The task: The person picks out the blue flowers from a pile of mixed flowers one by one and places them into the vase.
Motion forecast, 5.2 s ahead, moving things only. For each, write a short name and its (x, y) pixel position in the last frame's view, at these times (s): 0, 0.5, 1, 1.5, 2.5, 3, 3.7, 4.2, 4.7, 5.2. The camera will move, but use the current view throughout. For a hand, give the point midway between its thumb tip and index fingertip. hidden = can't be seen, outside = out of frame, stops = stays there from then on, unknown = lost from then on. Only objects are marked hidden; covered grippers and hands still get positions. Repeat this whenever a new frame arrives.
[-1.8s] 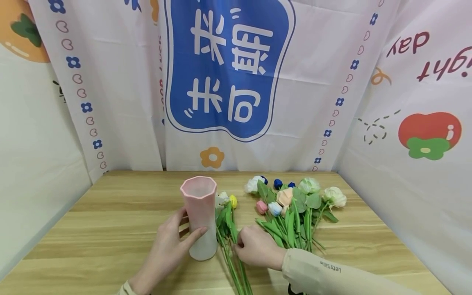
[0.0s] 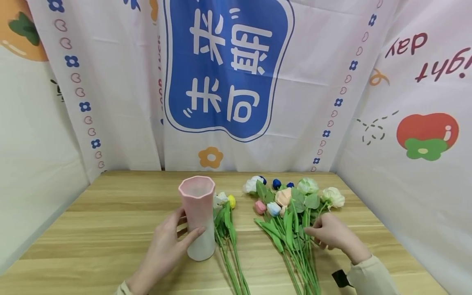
pale green rose: (309, 202) (309, 202) (309, 202) (312, 202) (314, 202) (314, 199) (311, 188) (309, 183) (289, 179) (258, 187)
right hand: (302, 234) (305, 241) (305, 242) (305, 239) (306, 240) (308, 237) (305, 226) (302, 222) (287, 224) (263, 234)

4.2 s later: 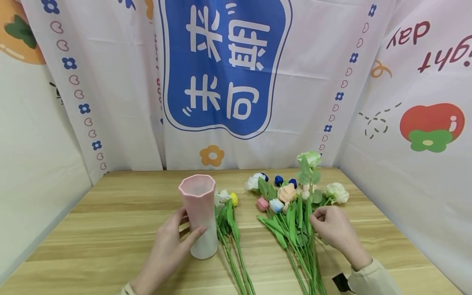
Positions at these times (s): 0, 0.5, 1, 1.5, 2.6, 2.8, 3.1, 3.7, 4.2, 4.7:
pale green rose: (310, 179) (290, 176) (258, 184) (238, 189) (231, 204) stops
right hand: (303, 218) (288, 220) (264, 231) (246, 230) (245, 242) (243, 243) (240, 245) (254, 218) (288, 218) (307, 233)

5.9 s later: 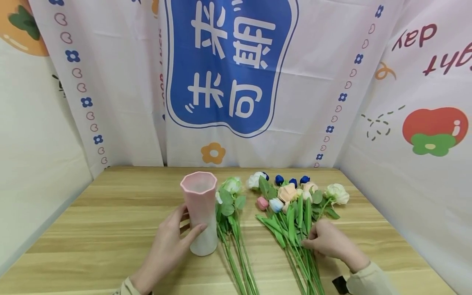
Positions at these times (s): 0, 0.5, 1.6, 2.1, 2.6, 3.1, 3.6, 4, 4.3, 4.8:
pale yellow tulip: (300, 211) (301, 210) (304, 207) (300, 196) (284, 188) (243, 191) (223, 205) stops
right hand: (300, 247) (302, 244) (305, 226) (300, 222) (284, 222) (251, 226) (231, 242) (231, 249) (232, 250) (257, 236)

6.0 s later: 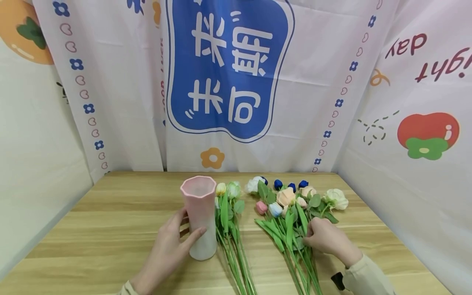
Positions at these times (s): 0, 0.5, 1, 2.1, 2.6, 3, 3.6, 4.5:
peach rose: (287, 203) (287, 203) (288, 204) (288, 202) (294, 194) (291, 177) (239, 180) (222, 204)
right hand: (301, 241) (300, 247) (303, 252) (306, 237) (309, 229) (298, 218) (250, 220) (227, 256)

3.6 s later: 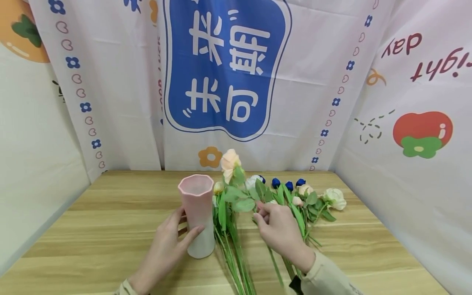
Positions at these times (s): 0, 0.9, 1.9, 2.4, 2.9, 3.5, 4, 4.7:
peach rose: (237, 179) (220, 202) stops
right hand: (248, 218) (225, 254) (286, 227) (283, 242) (283, 247) (285, 245) (287, 244) (283, 240)

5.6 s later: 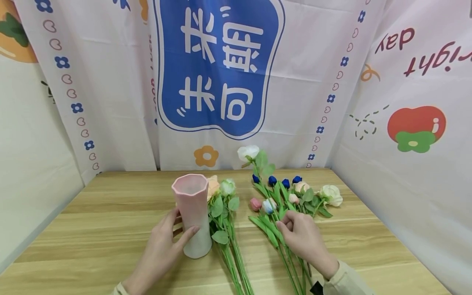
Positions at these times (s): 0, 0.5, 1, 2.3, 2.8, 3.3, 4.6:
white rose: (257, 166) (235, 167) (211, 179) (204, 177) stops
light blue tulip: (272, 212) (272, 212) (272, 212) (272, 212) (272, 212) (272, 212) (265, 199)
right hand: (271, 226) (249, 232) (230, 254) (231, 269) (265, 238) (281, 235) (277, 235)

